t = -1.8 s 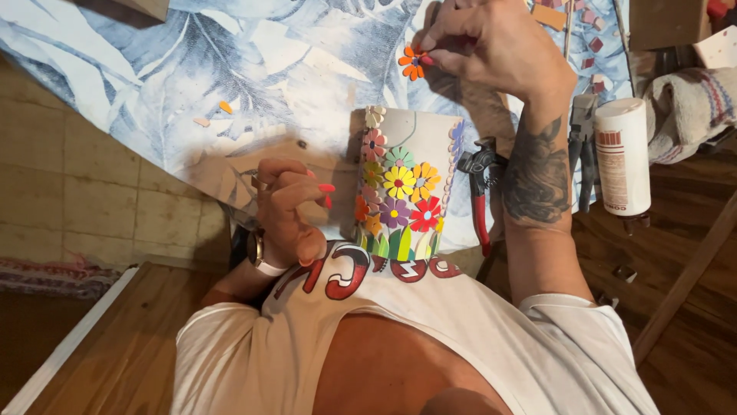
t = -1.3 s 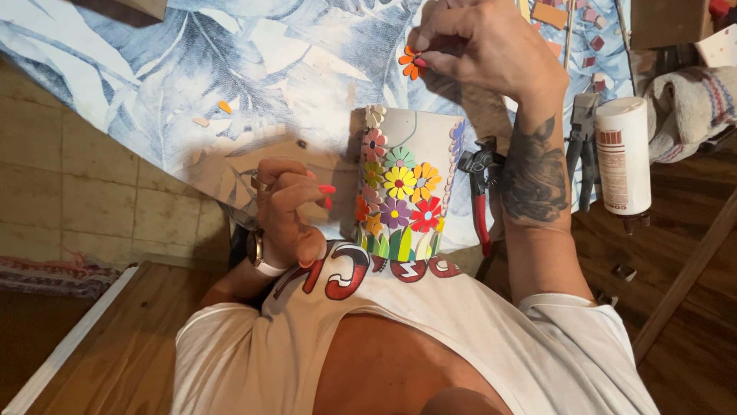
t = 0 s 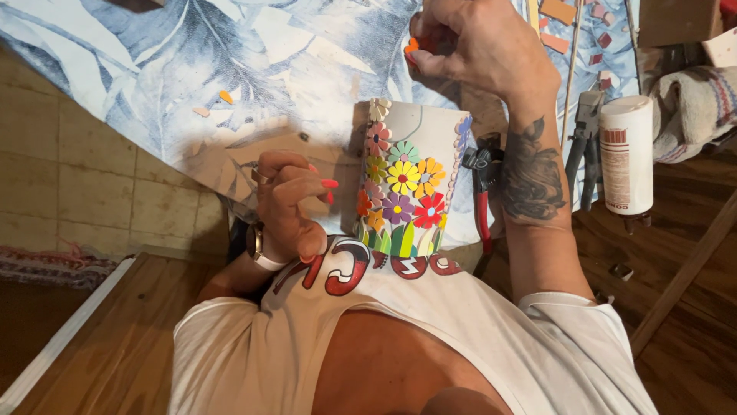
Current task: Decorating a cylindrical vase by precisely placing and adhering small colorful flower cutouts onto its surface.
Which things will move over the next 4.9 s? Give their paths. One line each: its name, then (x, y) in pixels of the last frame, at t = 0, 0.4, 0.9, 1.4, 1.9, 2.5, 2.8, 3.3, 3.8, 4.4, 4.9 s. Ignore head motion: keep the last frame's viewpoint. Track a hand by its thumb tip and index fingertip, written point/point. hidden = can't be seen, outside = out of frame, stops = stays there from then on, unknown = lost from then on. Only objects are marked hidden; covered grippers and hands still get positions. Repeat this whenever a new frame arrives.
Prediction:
pair of orange petal tiles: (411, 47) (414, 46) (452, 147) (433, 138) stops
small round purple tile: (421, 56) (421, 56) (421, 56) (421, 56) (421, 56) (421, 56) hidden hidden hidden (445, 142) (440, 138)
left hand: (306, 258)/(324, 185) (306, 258)/(325, 185) (306, 256)/(323, 184) (306, 257)/(325, 182) (308, 254)/(324, 183) (308, 255)/(325, 183) (306, 255)/(327, 183) (305, 257)/(327, 185) (308, 257)/(326, 186) (321, 244)/(333, 175) (416, 227)/(438, 132)
right hand: (419, 55)/(428, 45) (421, 56)/(432, 44) (457, 158)/(471, 126) (435, 146)/(452, 123) (428, 148)/(445, 125) (472, 111)/(479, 87) (443, 59)/(439, 41) (427, 52)/(417, 45) (468, 128)/(462, 110) (453, 151)/(451, 125) (451, 145)/(449, 127)

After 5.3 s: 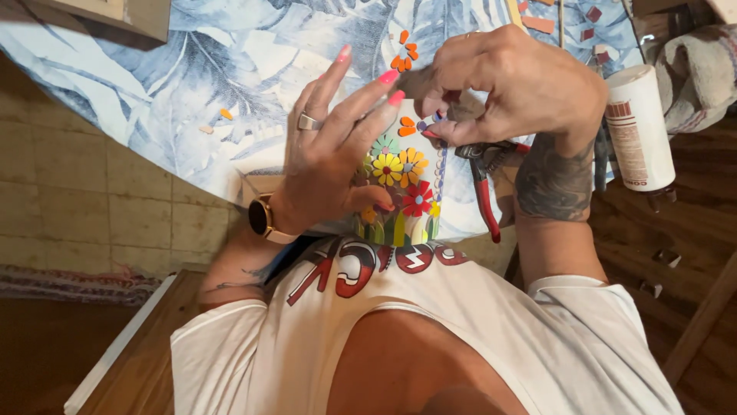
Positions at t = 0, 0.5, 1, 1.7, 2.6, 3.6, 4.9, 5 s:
orange petal tile: (403, 37) (403, 37) (403, 37) (411, 34) (414, 113) stops
left hand: (389, 208)/(401, 104) (386, 215)/(400, 112) (387, 216)/(400, 113) (359, 206)/(375, 109) (368, 222)/(394, 116) (361, 218)/(376, 109) (338, 223)/(361, 119) (328, 224)/(355, 118)
right hand: (429, 131)/(431, 111) (425, 130)/(429, 114) (439, 128)/(434, 105) (422, 49)/(426, 34) (426, 121)/(418, 100) (447, 36)/(432, 25) (497, 113)/(508, 105) (476, 153)/(479, 159)

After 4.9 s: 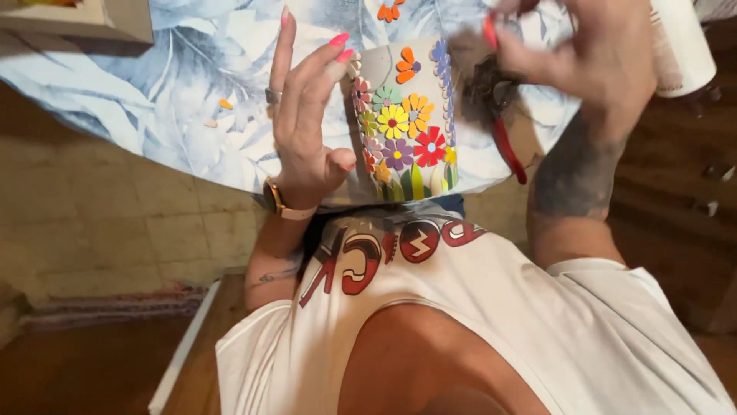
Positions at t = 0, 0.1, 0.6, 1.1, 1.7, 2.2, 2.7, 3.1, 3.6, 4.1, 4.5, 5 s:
cylindrical flower mosaic vase: (405, 121) (401, 121) (402, 111) (404, 110) (406, 111) (398, 112) (390, 108) (390, 110) (388, 111) (390, 105) (389, 89) (396, 100)
orange petal tile: hidden hidden (429, 83) (429, 78) (422, 78) (416, 77) stops
orange petal tile: (400, 2) (400, 2) (400, 2) (400, 2) (400, 2) (400, 2) (400, 2) (400, 2) (400, 2) (400, 2) outside (444, 73)
left hand: (344, 167)/(349, 58) (334, 169)/(343, 59) (337, 161)/(349, 60) (343, 159)/(351, 57) (349, 160)/(354, 61) (356, 193)/(386, 97) (349, 187)/(371, 85) (349, 186)/(373, 84) (347, 188)/(372, 86) (347, 186)/(370, 88) (337, 169)/(357, 79) (341, 172)/(356, 80)
right hand: (495, 25)/(506, 13) (478, 72)/(484, 78) (442, 84)/(443, 81) (448, 76)/(443, 74) (431, 81)/(439, 77) (430, 83)/(430, 77) (426, 82)/(424, 73) (427, 79)/(426, 70) (426, 77)/(424, 68) outside outside (449, 70)/(449, 58)

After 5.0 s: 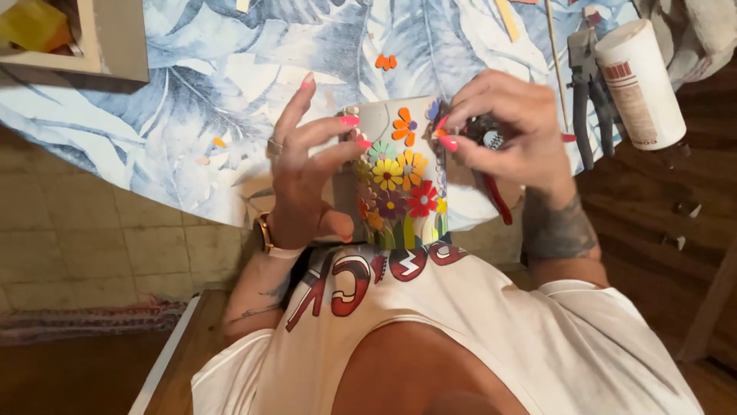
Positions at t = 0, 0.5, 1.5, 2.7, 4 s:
cylindrical flower mosaic vase: (398, 173) (411, 183) (406, 186) (396, 165) (402, 179)
orange petal tile: (441, 134) (428, 139) (419, 143) stops
orange petal tile: (393, 61) (393, 61) (393, 61) (412, 50) (426, 135)
left hand: (345, 242)/(361, 147) (359, 237)/(374, 146) (355, 244)/(371, 151) (338, 238)/(358, 143) (343, 237)/(356, 146)
right hand: (447, 136)/(447, 126) (432, 146)/(442, 132) (426, 148)/(433, 138) (413, 54)/(418, 47) (429, 139)/(431, 125)

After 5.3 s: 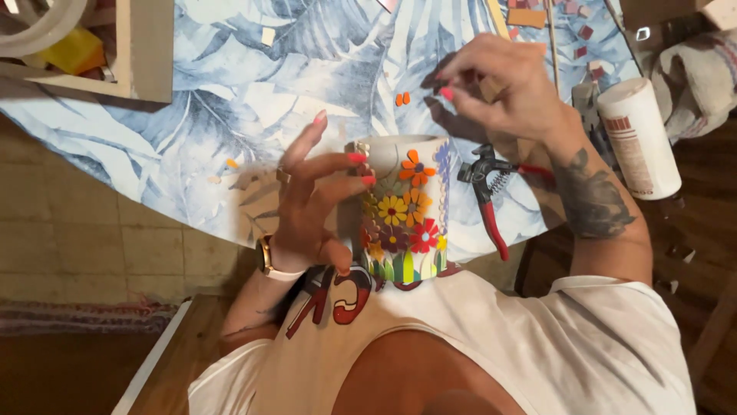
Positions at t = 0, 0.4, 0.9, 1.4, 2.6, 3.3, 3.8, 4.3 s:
orange petal tile: (407, 98) (408, 93) (421, 89) (426, 153) (422, 157) stops
left hand: (339, 268)/(364, 182) (341, 268)/(368, 180) (340, 268)/(365, 181) (341, 267)/(366, 179) (342, 269)/(365, 180) (338, 273)/(363, 184) (344, 270)/(368, 181) (358, 267)/(380, 183)
right hand: (452, 86)/(442, 81) (416, 99)/(410, 82) (434, 89)/(433, 85) (439, 152)/(434, 141) (448, 127)/(443, 114) (409, 104)/(409, 88) (420, 107)/(423, 90) (407, 103)/(410, 93)

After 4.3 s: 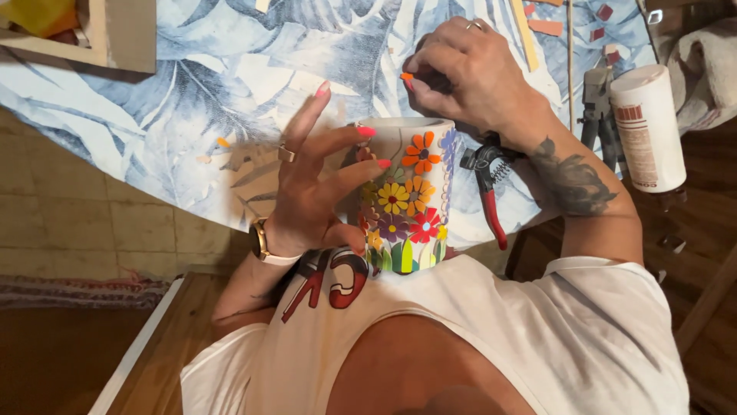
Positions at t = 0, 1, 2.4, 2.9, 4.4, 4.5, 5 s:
cylindrical flower mosaic vase: (404, 196) (402, 202) (403, 203) (394, 206) stops
orange petal tile: (407, 76) (434, 149) stops
left hand: (357, 255)/(382, 166) (362, 257)/(390, 160) (364, 258)/(391, 162) (368, 258)/(390, 150) (370, 258)/(396, 152) (369, 261)/(398, 151) (368, 264)/(390, 158)
right hand: (412, 79)/(416, 67) (438, 156)/(445, 138) (446, 153)/(449, 139) (440, 181)/(431, 157) (455, 150)/(437, 132) (457, 150)/(443, 130) (456, 168)/(442, 149)

